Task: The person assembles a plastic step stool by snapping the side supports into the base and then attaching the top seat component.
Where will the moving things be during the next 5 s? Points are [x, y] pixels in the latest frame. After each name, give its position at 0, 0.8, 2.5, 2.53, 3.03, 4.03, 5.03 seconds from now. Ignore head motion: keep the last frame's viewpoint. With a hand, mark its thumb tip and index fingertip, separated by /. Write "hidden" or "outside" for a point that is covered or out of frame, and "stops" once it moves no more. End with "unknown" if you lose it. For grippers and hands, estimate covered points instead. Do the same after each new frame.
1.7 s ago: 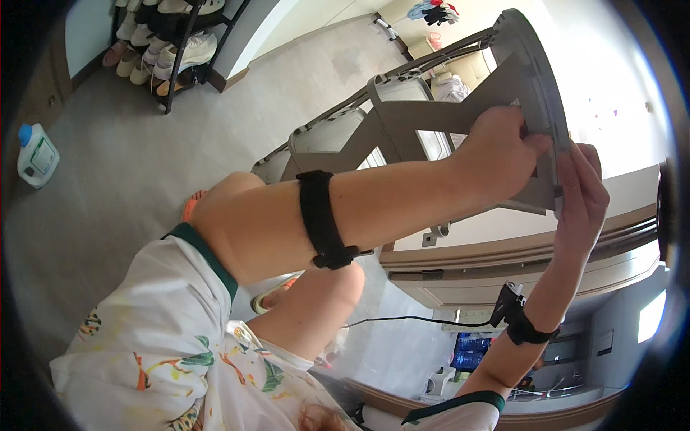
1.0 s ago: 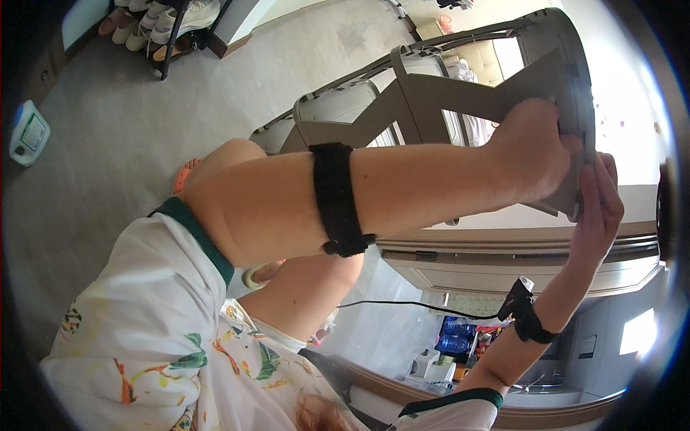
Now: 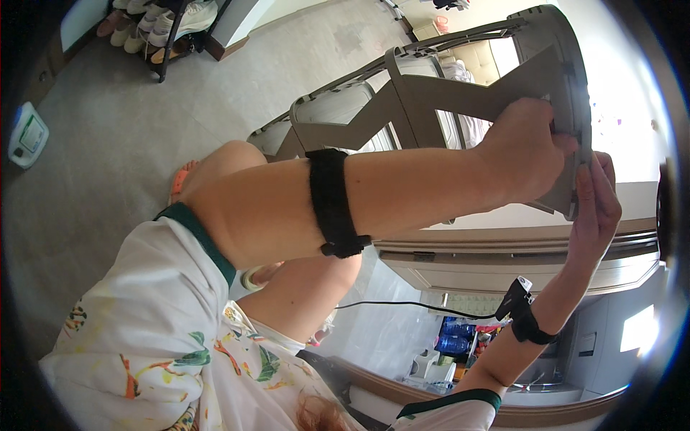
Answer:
grey plastic tiered rack with zigzag supports: [415, 121] [415, 158] [369, 146] [367, 146] [391, 140] stops
grey plastic top panel: [571, 108] [556, 98] [627, 145] [624, 140] [611, 153] [585, 81] [575, 125]
left hand: [567, 143]/[549, 151] [505, 92]/[497, 86] [258, 119]/[267, 92] [253, 121]/[262, 91] unknown
right hand: [581, 171]/[578, 147] [573, 166]/[573, 144] [603, 176]/[605, 165] [595, 166]/[596, 157] unknown

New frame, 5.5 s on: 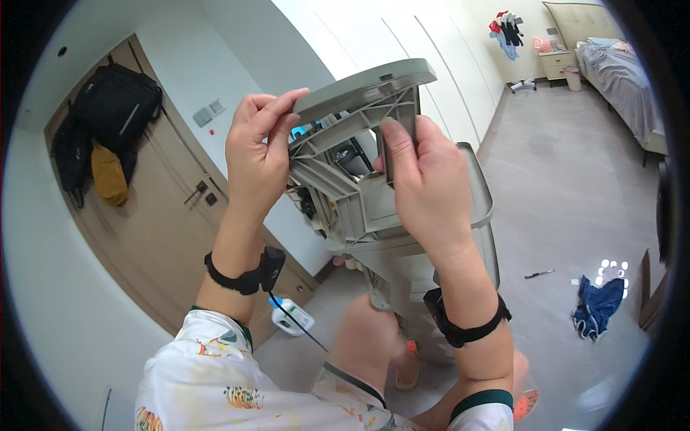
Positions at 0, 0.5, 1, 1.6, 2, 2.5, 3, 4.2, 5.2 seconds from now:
grey plastic top panel: [361, 88] [348, 72] [354, 85] [350, 89] [350, 88] [343, 97] [339, 97] [345, 90] [358, 80]
left hand: [292, 113]/[303, 90] [278, 107]/[281, 84] [286, 121]/[298, 95] [288, 126]/[300, 104] [291, 126]/[304, 104] [276, 112]/[295, 90] [258, 117]/[275, 91] [264, 150]/[263, 126] [295, 114]/[296, 114]

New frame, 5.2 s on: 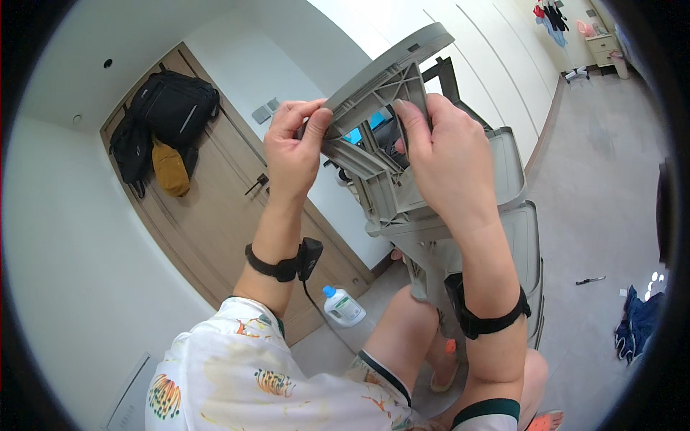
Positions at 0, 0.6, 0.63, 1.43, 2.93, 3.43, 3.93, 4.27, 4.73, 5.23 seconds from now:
grey plastic tiered rack with zigzag supports: [437, 232] [437, 235] [437, 235] [428, 236] [421, 221] [418, 226] [413, 226] [419, 230] [431, 230] [421, 229]
left hand: [326, 107]/[330, 107] [322, 102]/[327, 104] [320, 104]/[326, 105] [351, 116]/[345, 83] [391, 96]/[399, 61] [350, 148]/[338, 109] [342, 145]/[339, 114] [382, 123]/[363, 79] [382, 113]/[363, 85] [366, 150]/[330, 109]
right hand: [406, 105]/[419, 132] [399, 107]/[412, 132] [400, 107]/[413, 132] [404, 108]/[416, 134] [422, 103]/[425, 117] [430, 103]/[432, 126] [427, 102]/[428, 125] [420, 105]/[422, 126] [418, 103]/[424, 127] [415, 108]/[424, 132]

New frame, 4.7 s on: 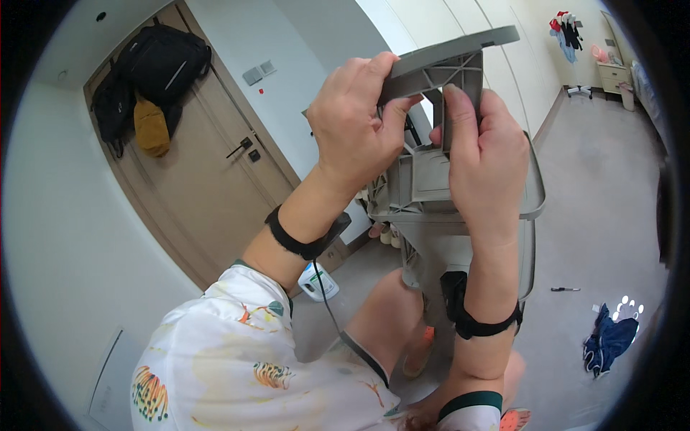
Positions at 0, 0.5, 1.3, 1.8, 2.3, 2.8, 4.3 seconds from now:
grey plastic tiered rack with zigzag supports: [447, 226] [438, 224] [422, 217] [418, 212] [435, 222] [416, 225] [299, 225]
grey plastic top panel: [431, 54] [422, 54] [420, 60] [399, 69] [415, 65] [383, 73] [288, 103]
left hand: [408, 92]/[395, 57] [382, 128]/[350, 76] [346, 122]/[344, 81] [370, 176]/[333, 136] [410, 195]/[420, 178] [390, 245]/[410, 205] [311, 177]/[296, 146]
right hand: [454, 91]/[452, 116] [451, 96]/[452, 121] [466, 89]/[460, 100] [459, 100]/[472, 105] [430, 172]/[503, 112] [493, 205]/[516, 149] unknown

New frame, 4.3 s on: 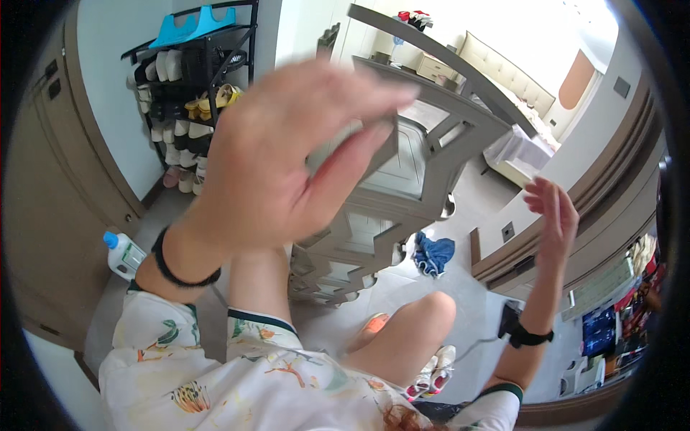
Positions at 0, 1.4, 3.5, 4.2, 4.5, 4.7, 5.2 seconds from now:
grey plastic tiered rack with zigzag supports: [367, 210] [419, 217] [401, 211] [399, 211] [389, 208] [395, 221] [390, 222]
grey plastic top panel: [447, 59] [464, 63] [469, 70] [447, 66] [437, 63] [442, 68] [450, 63]
left hand: [368, 139]/[408, 103] [433, 66]/[443, 43] [428, 77]/[474, 65] [387, 69]/[419, 22] [347, 70]/[365, 40] [340, 79]/[380, 50] [348, 36]/[396, 27]
right hand: [549, 186]/[535, 177] [454, 132]/[443, 137] [445, 134]/[443, 146] [447, 136]/[447, 127] [437, 139]/[477, 131] [431, 151]/[495, 143] [383, 122]/[408, 81]

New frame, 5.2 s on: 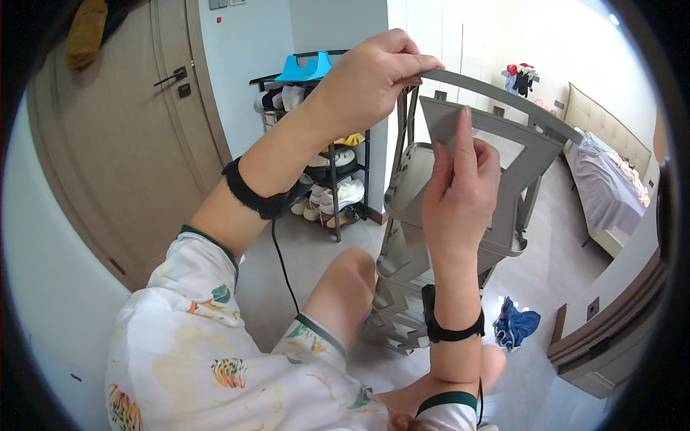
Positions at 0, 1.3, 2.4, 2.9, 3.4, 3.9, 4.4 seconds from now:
grey plastic tiered rack with zigzag supports: [442, 242] [466, 246] [464, 250] [463, 249] [464, 251] [467, 249] [471, 249]
grey plastic top panel: [496, 94] [494, 87] [493, 88] [491, 86] [484, 84] [504, 95] [521, 106]
left hand: [410, 79]/[443, 67] [385, 72]/[431, 67] [390, 75]/[427, 64] [387, 75]/[423, 63] [383, 72]/[421, 61] [401, 91]/[437, 73] [459, 130]/[465, 85]
right hand: [445, 152]/[458, 112] [435, 145]/[467, 117] [431, 146]/[465, 125] [437, 144]/[450, 129] [438, 144]/[449, 129] [437, 149]/[451, 132] [570, 181]/[593, 141]

